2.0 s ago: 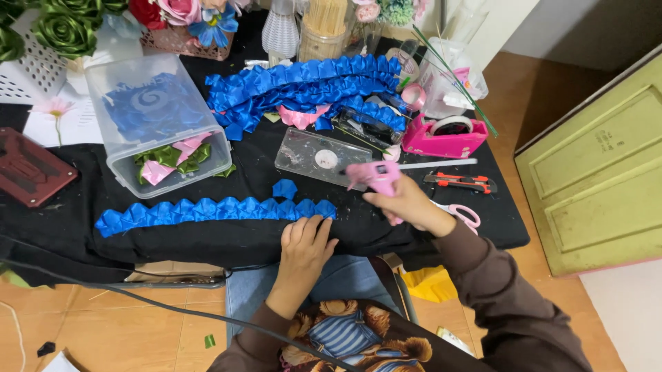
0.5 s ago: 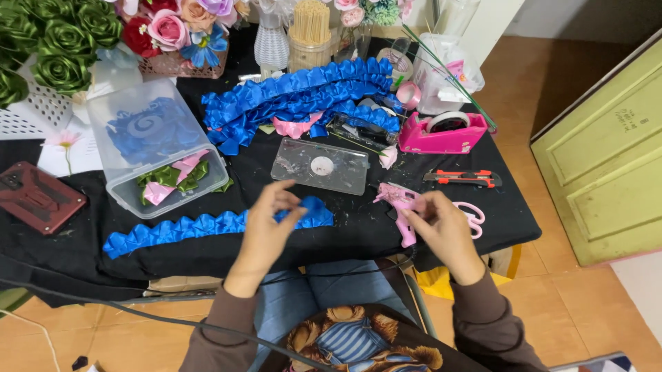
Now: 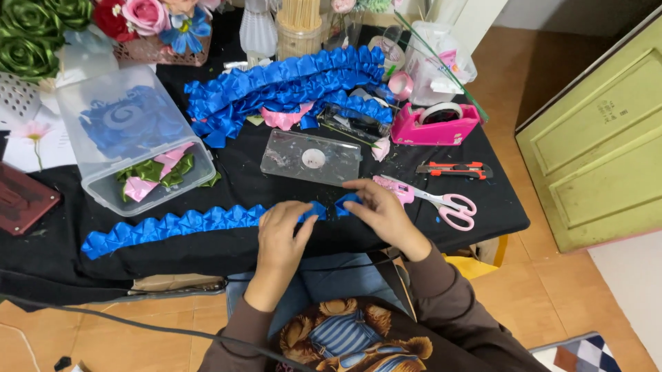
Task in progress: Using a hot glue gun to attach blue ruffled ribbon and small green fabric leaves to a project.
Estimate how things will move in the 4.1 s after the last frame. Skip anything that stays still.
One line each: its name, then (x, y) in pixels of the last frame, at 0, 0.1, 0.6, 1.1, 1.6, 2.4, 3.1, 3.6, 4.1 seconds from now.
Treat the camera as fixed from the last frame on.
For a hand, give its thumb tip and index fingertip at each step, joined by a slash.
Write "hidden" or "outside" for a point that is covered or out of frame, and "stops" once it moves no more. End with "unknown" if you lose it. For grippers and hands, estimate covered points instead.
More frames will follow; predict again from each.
pink hot glue gun: (395, 189) (395, 189) (395, 189) (386, 188) (394, 192) (370, 173) stops
folded blue ribbon petal: (348, 204) (343, 203) (334, 208) (332, 210) (332, 210) (332, 210) (333, 209) (335, 210) hidden
left hand: (318, 219)/(314, 206) (320, 226)/(317, 216) (322, 231)/(317, 218) (320, 232)/(323, 216) (318, 233)/(323, 217) (319, 231)/(323, 216) (320, 232)/(323, 215) (321, 230)/(325, 210) (265, 221)/(261, 209)
right hand: (345, 205)/(341, 185) (343, 204)/(340, 185) (332, 206)/(328, 192) (376, 204)/(386, 199) (391, 219)/(408, 200) (365, 198)/(372, 183) (356, 227)/(339, 220) (351, 219)/(338, 205) (350, 208)/(333, 195)

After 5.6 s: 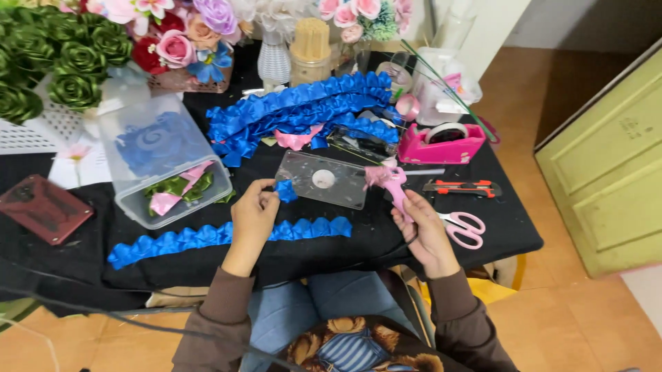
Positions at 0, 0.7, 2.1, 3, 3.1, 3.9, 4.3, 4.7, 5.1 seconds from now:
pink hot glue gun: (391, 181) (414, 207) (380, 220) (376, 222) (377, 224) (406, 198) (391, 193) (391, 199) (391, 199)
folded blue ribbon petal: (286, 191) (314, 189) (314, 189) (314, 189) (314, 189) (314, 189) (314, 189) (316, 189) (316, 179)
left hand: (276, 196)/(274, 184) (349, 250)/(344, 238) (351, 252)/(345, 239) (351, 253)/(345, 240) (351, 253)/(345, 240) (348, 252)/(343, 238) (328, 224)/(325, 213) (307, 185)/(303, 175) (309, 183)/(310, 173)
right hand: (404, 201)/(404, 193) (405, 245)/(393, 224) (389, 236)/(406, 241) (383, 235)/(396, 235) (384, 237)/(398, 238) (401, 218)/(401, 220) (393, 214)/(399, 214) (402, 215)/(414, 200) (420, 210)/(424, 200)

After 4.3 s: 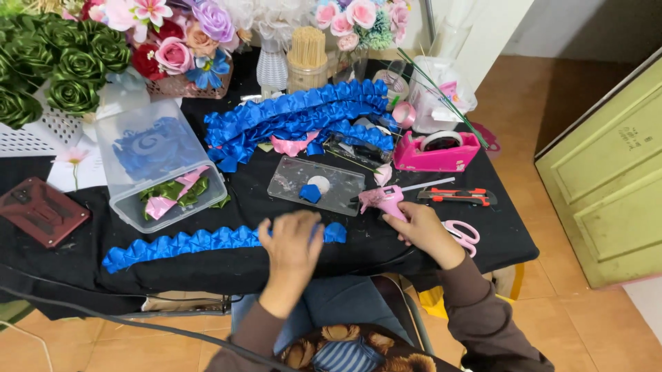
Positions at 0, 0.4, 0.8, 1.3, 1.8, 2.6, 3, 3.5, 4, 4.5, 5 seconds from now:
folded blue ribbon petal: (310, 193) (312, 195) (311, 185) (337, 281) (345, 277) (387, 266) (386, 250) (358, 234) (354, 234) stops
left hand: (322, 229)/(319, 218) (303, 191)/(300, 180) (304, 188)/(305, 179) (340, 271)/(337, 276) (348, 289)/(349, 278) (332, 238)/(331, 233) (331, 237)/(330, 236) (335, 242)/(335, 236) (336, 253)/(334, 243) (348, 264)/(340, 243) (350, 264)/(339, 245)
right hand: (387, 221)/(393, 220) (397, 222)/(408, 206) (414, 216)/(418, 206) (350, 270)/(346, 244) (356, 281)/(354, 264) (390, 267)/(387, 255) (388, 250)/(388, 239) (363, 230)/(360, 218) (353, 235)/(352, 224) (351, 238)/(350, 226) (362, 248)/(343, 237)

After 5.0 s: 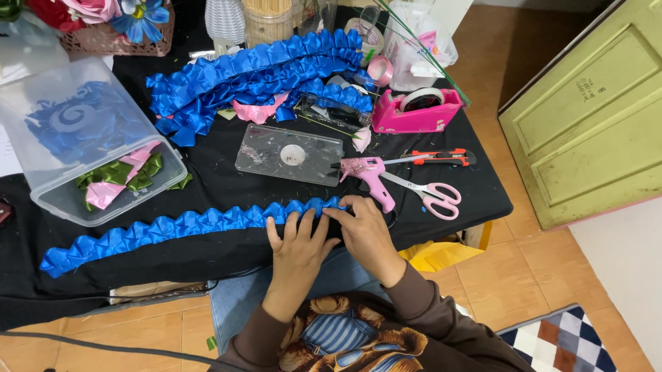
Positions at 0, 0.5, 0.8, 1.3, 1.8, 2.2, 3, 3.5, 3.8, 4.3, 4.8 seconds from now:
left hand: (335, 236)/(323, 218) (338, 234)/(323, 217) (337, 235)/(324, 214) (321, 211)/(313, 194) (326, 212)/(322, 193) (324, 211)/(327, 191) (314, 226)/(317, 219) (307, 237)/(318, 230) (322, 248)/(320, 234) (323, 252)/(320, 237) (323, 257)/(317, 241)
right hand: (347, 218)/(327, 209) (349, 215)/(327, 209) (357, 216)/(344, 192) (350, 214)/(347, 193) (350, 213)/(347, 194) (350, 213)/(348, 195) (328, 214)/(330, 209) (323, 233)/(324, 228) (334, 256)/(333, 250) (335, 234)/(332, 226) (328, 256)/(326, 221)

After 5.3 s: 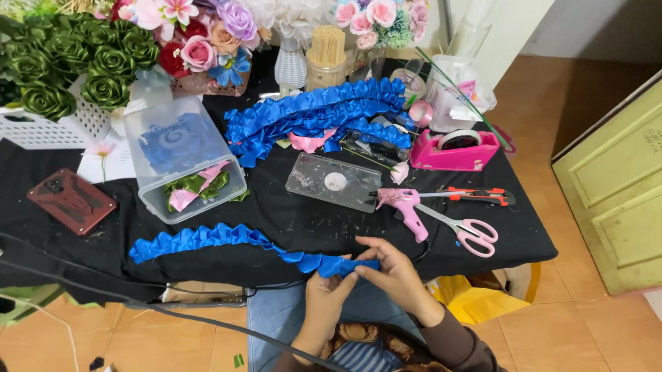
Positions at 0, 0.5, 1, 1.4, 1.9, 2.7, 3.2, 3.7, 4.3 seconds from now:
long blue ruffled ribbon strip: (244, 235) (272, 243) (322, 281) (301, 223) (285, 234) (277, 236) (277, 235) (283, 239) (284, 241)
left hand: (355, 273)/(350, 256) (292, 267)/(299, 264) (259, 263)/(271, 241) (265, 195)/(269, 178) (275, 247)/(266, 256) (342, 270)/(330, 255) (349, 277)/(323, 250) (350, 280)/(335, 258) (345, 273)/(341, 276)
right hand: (358, 269)/(356, 238) (384, 257)/(376, 234) (421, 271)/(410, 247) (394, 244)/(394, 221) (372, 260)/(371, 240) (383, 270)/(382, 251) (357, 272)/(357, 275) (354, 270)/(352, 266) (353, 272)/(350, 278)

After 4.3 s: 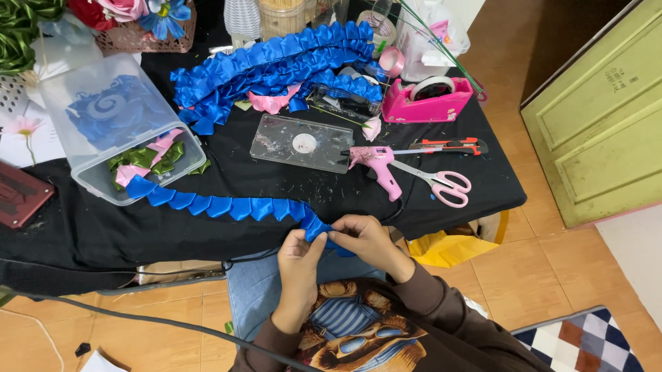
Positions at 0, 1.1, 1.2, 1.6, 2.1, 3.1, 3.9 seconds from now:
pink hot glue gun: (376, 159) (376, 159) (376, 159) (376, 159) (376, 159) (384, 146) (342, 138)
left hand: (321, 234)/(317, 238) (323, 235)/(316, 237) (324, 236)/(316, 235) (324, 236)/(316, 238) (323, 236)/(313, 239) (310, 236)/(299, 241) (305, 230)/(291, 236)
right hand: (329, 233)/(327, 239) (330, 231)/(326, 238) (330, 230)/(327, 237) (330, 230)/(329, 237) (330, 233)/(328, 238) (383, 167)/(392, 152) (348, 193)/(347, 186)

